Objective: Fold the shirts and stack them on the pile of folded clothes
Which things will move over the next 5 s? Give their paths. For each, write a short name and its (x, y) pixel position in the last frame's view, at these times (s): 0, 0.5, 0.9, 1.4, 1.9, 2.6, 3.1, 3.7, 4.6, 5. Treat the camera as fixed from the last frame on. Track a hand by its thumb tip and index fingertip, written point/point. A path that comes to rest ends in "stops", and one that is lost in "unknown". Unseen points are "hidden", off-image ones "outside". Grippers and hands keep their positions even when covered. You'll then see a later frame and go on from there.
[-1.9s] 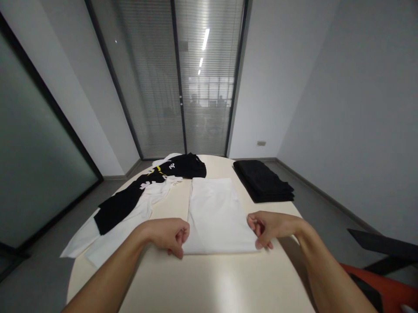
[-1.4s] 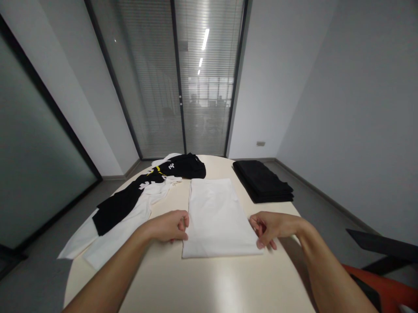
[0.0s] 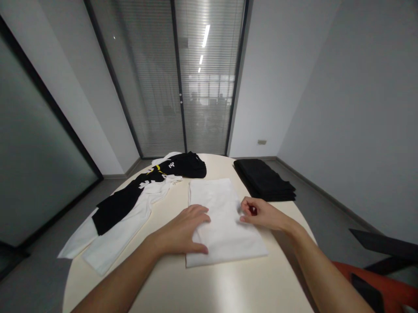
white folded shirt: (219, 222) (219, 222) (218, 223) (217, 232) (213, 248) stops
left hand: (207, 251)/(208, 223) (196, 251)/(209, 216) (199, 214)/(198, 201) (192, 216)/(195, 208) (190, 205)/(189, 204) (191, 202)/(189, 194) (191, 200)/(192, 193) (190, 197)/(191, 192) (191, 201)/(189, 194) (191, 201)/(189, 193)
right hand: (240, 221)/(247, 215) (235, 231)/(228, 205) (232, 212)/(230, 198) (235, 219)/(235, 210) (236, 202)/(239, 207) (233, 199)/(236, 194) (236, 200)/(232, 195) (235, 195)/(236, 195) (236, 200)/(235, 192) (236, 201)/(234, 194)

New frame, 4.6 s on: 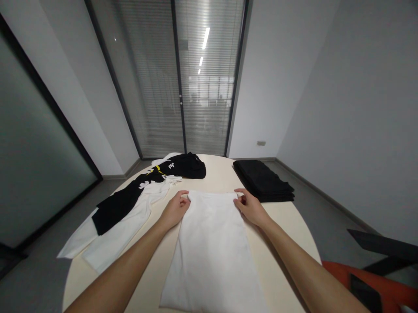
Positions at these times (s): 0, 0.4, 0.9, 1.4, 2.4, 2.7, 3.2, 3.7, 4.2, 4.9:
white folded shirt: (212, 247) (213, 247) (212, 246) (212, 241) (215, 234) (216, 233) (218, 237) (218, 250) (219, 250) (216, 234)
left hand: (190, 201)/(189, 194) (191, 201)/(189, 193) (187, 199)/(186, 192) (187, 198)/(188, 192) (212, 257)/(222, 223) (221, 284)/(244, 256) (211, 222)/(216, 208) (198, 213)/(199, 208) (188, 201)/(189, 192) (187, 187)/(186, 181)
right hand: (235, 200)/(234, 193) (235, 201)/(234, 194) (236, 199)/(236, 193) (235, 198)/(234, 192) (224, 211)/(222, 196) (226, 205)/(222, 197) (229, 191)/(228, 187) (230, 199)/(228, 189) (231, 198)/(230, 186) (232, 186)/(234, 184)

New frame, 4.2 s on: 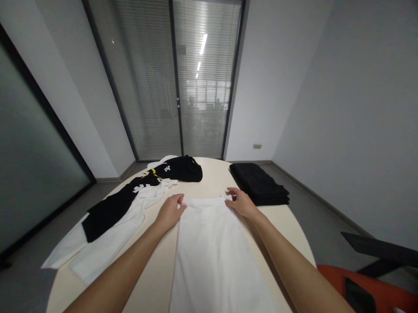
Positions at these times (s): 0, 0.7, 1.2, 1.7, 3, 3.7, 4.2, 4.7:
white folded shirt: (214, 256) (211, 240) (207, 220) (208, 231) (209, 232) (213, 255) (220, 255) (225, 247)
left hand: (183, 205)/(185, 196) (182, 191)/(182, 184) (187, 192)/(186, 186) (179, 244)/(181, 234) (190, 221)/(193, 208) (200, 223)/(195, 229) (207, 252)/(213, 223) (215, 274)/(219, 229)
right hand: (227, 201)/(226, 190) (228, 189)/(230, 188) (230, 195)/(234, 194) (245, 240)/(237, 235) (231, 219)/(225, 202) (240, 223)/(244, 226) (229, 209)/(236, 213) (228, 216)/(236, 221)

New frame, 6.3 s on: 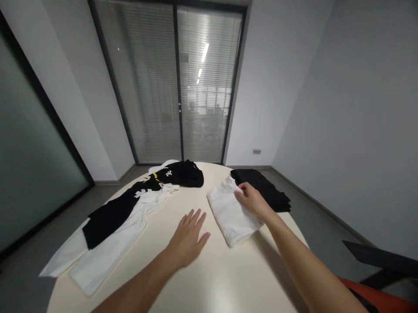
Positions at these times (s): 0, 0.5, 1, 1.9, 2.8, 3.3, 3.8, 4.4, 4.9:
white folded shirt: (234, 211) (252, 179) (259, 183) stops
black printed T-shirt: (145, 190) (145, 190) (145, 190) (145, 190) (147, 187) (156, 195) (157, 196) (174, 209) (177, 211)
right hand: (236, 192)/(238, 190) (252, 162)/(255, 161) (266, 175)/(267, 170) (232, 184)/(230, 181) (223, 206)/(221, 204) stops

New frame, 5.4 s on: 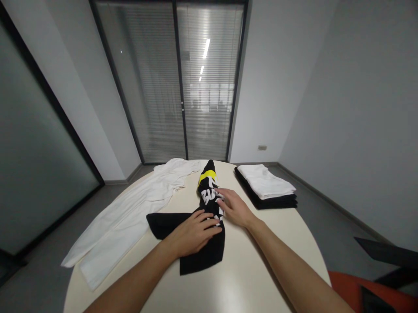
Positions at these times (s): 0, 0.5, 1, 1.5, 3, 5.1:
black printed T-shirt: (204, 215) (206, 217) (206, 217) (205, 219) (199, 215) (205, 242)
left hand: (210, 236)/(222, 231) (199, 215)/(200, 209) (195, 216)/(203, 216) (195, 220)/(197, 210) (179, 200)/(181, 198) (163, 190)/(164, 189)
right hand: (220, 201)/(216, 192) (230, 199)/(225, 193) (224, 202)/(216, 196) (226, 199)/(222, 195) (241, 187)/(236, 186) (239, 196)/(239, 193)

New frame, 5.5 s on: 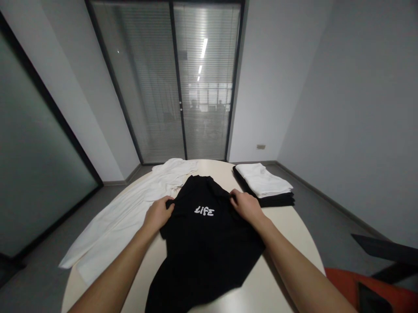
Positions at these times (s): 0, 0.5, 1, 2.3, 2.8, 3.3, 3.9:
black printed T-shirt: (203, 241) (202, 240) (202, 240) (200, 233) (199, 228) (199, 228) (194, 225)
left hand: (172, 203)/(173, 199) (158, 198)/(157, 199) (161, 202)/(159, 202) (176, 193)/(174, 186) (165, 170)/(164, 169) (167, 188)/(159, 178) (152, 190)/(150, 182)
right hand: (233, 198)/(232, 197) (231, 202)/(231, 193) (235, 202)/(236, 198) (222, 203)/(222, 196) (224, 203)/(226, 196) (231, 199)/(235, 188) (233, 192)/(234, 186)

